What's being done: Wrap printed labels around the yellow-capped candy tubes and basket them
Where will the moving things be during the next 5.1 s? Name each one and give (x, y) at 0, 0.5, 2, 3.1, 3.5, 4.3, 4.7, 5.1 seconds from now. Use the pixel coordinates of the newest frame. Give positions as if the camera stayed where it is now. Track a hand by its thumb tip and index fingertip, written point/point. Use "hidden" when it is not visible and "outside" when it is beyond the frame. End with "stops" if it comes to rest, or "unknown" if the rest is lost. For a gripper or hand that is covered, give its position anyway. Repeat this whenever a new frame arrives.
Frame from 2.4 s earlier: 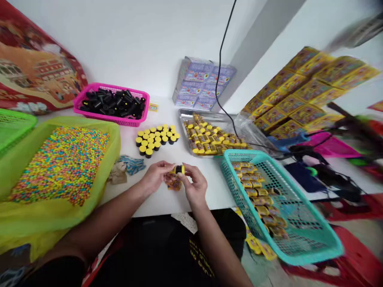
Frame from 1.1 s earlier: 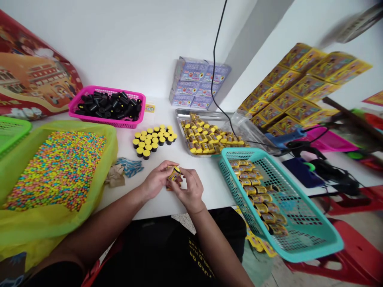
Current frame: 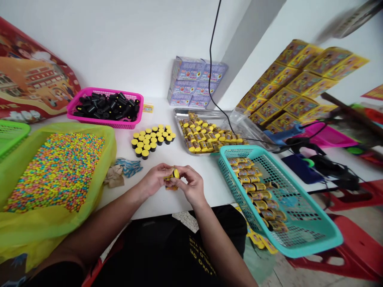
printed yellow label sleeve: (170, 176) (169, 174) (169, 168) (166, 176) (165, 176) (168, 179) (166, 177) (165, 177)

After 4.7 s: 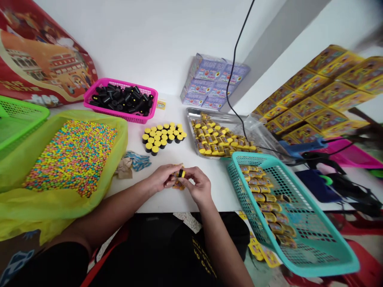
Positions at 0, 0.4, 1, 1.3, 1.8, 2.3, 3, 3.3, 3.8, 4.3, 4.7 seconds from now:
black candy tube with yellow cap: (180, 173) (180, 174) (181, 174) (182, 172) (187, 172) (189, 171) (184, 172) (182, 170) (183, 173) stops
printed yellow label sleeve: (175, 175) (174, 175) (175, 174) (176, 172) (180, 173) (181, 176) (179, 178) (178, 175) (180, 177) (179, 175) (182, 169)
left hand: (183, 164)/(181, 172) (183, 163)/(178, 171) (181, 164)/(179, 171) (181, 162)/(180, 171) (184, 171)/(179, 170) (186, 173)/(181, 172) (184, 170)/(183, 169) (183, 165)/(182, 167) (184, 167)/(179, 171) (186, 172)/(180, 173) (182, 162)/(182, 172)
right hand: (181, 178)/(182, 172) (184, 179)/(183, 174) (184, 178)/(184, 175) (187, 177)/(186, 172) (190, 176)/(194, 173) (192, 174)/(195, 172) (185, 176)/(186, 172) (175, 180)/(182, 166) (179, 181)/(182, 169) (182, 178)/(186, 177) (181, 179)/(184, 171)

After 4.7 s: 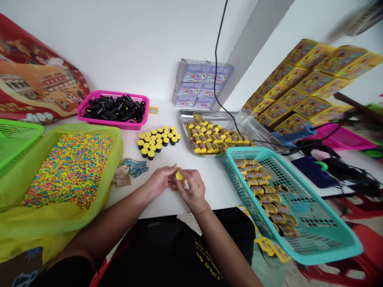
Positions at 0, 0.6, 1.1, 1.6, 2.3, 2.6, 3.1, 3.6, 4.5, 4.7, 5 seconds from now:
black candy tube with yellow cap: (179, 175) (175, 171) (174, 170) (173, 170) (173, 170) (173, 170) (181, 171) (181, 172) (177, 170) (168, 172) (159, 161)
printed yellow label sleeve: (178, 171) (174, 167) (173, 165) (173, 165) (173, 165) (171, 167) (173, 175) (177, 177) (174, 174) (166, 175) (157, 165)
left hand: (177, 164)/(178, 173) (175, 163)/(174, 167) (175, 163)/(177, 167) (174, 163)/(176, 169) (173, 163)/(169, 168) (174, 163)/(170, 167) (179, 171)/(176, 167) (182, 177)/(180, 165) (177, 162)/(175, 162) (170, 158)/(165, 163) (158, 153)/(156, 156)
right hand: (178, 180)/(179, 172) (176, 176)/(177, 166) (178, 175)/(174, 168) (175, 174)/(173, 167) (177, 175)/(174, 170) (172, 177)/(176, 169) (184, 174)/(184, 167) (177, 180)/(182, 167) (177, 169)/(181, 165) (169, 168)/(175, 166) (159, 157)/(162, 158)

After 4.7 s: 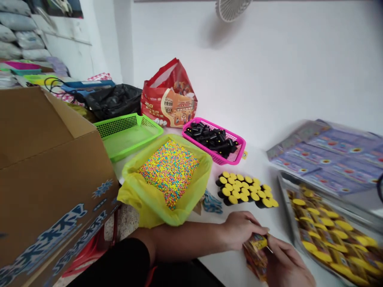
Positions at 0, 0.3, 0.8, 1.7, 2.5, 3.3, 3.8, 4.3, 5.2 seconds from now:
black candy tube with yellow cap: (261, 241) (254, 219) (261, 216) (262, 217) (264, 215) stops
printed yellow label sleeve: (256, 242) (249, 221) (258, 222) (259, 220) (261, 218) (255, 213) (253, 214) (255, 214) (258, 217)
left hand: (281, 232)/(261, 227) (263, 213)/(252, 210) (265, 213)/(253, 210) (266, 209)/(258, 210) (268, 218)/(261, 208) (272, 224)/(264, 213) (267, 224)/(258, 214) (268, 223)/(258, 214) (275, 228)/(257, 216)
right hand: (266, 239)/(269, 240) (259, 216)/(257, 217) (265, 214)/(258, 213) (254, 223)/(261, 208) (257, 220)/(265, 209) (276, 221)/(274, 211) (274, 218)/(269, 210) (274, 222)/(270, 211) (277, 218)/(264, 213)

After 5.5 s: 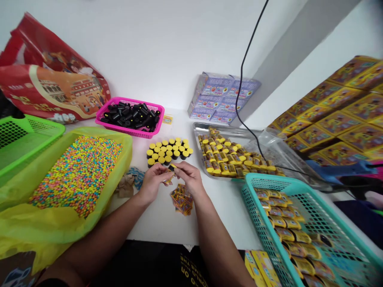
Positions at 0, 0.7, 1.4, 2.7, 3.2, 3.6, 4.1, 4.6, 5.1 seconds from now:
printed yellow label sleeve: (168, 179) (166, 177) (168, 173) (167, 162) (165, 165) (166, 166) (163, 165) (163, 169) (170, 168)
left hand: (173, 173)/(168, 173) (168, 167)/(165, 170) (166, 162)/(165, 166) (167, 164)/(170, 169) (165, 163)/(167, 165) (167, 165)/(169, 170) (166, 163)/(167, 165) (165, 163)/(161, 168) (168, 165)/(164, 167)
right hand: (176, 169)/(172, 166) (168, 176)/(168, 169) (172, 172)/(174, 168) (172, 174)/(166, 166) (168, 173)/(166, 164) (170, 175)/(165, 169) (169, 173)/(166, 170) (164, 175)/(165, 166) (172, 172)/(172, 163)

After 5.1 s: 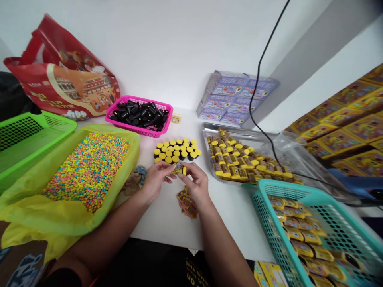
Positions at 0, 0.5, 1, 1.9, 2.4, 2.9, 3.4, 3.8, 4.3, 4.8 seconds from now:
black candy tube with yellow cap: (182, 170) (187, 165) (183, 172) (181, 168) (192, 167) (183, 175) (185, 181) (191, 179) stops
printed yellow label sleeve: (177, 169) (172, 165) (179, 187) (178, 187) (172, 171) (172, 173) (175, 181) (183, 180) (187, 176) (186, 180)
left hand: (176, 166)/(171, 168) (172, 164)/(169, 168) (184, 179)/(182, 168) (183, 179)/(178, 168) (174, 164)/(169, 165) (174, 165)/(169, 168) (177, 165)/(180, 167) (178, 170)/(176, 176) (183, 173)/(181, 173) (184, 175)/(180, 177)
right hand: (179, 173)/(180, 164) (188, 168)/(189, 160) (187, 166)/(182, 166) (177, 170)/(177, 161) (186, 168)/(188, 157) (175, 179)/(178, 172) (181, 188)/(180, 182) (187, 186)/(186, 180) (190, 183)/(188, 178) (189, 184)/(185, 179)

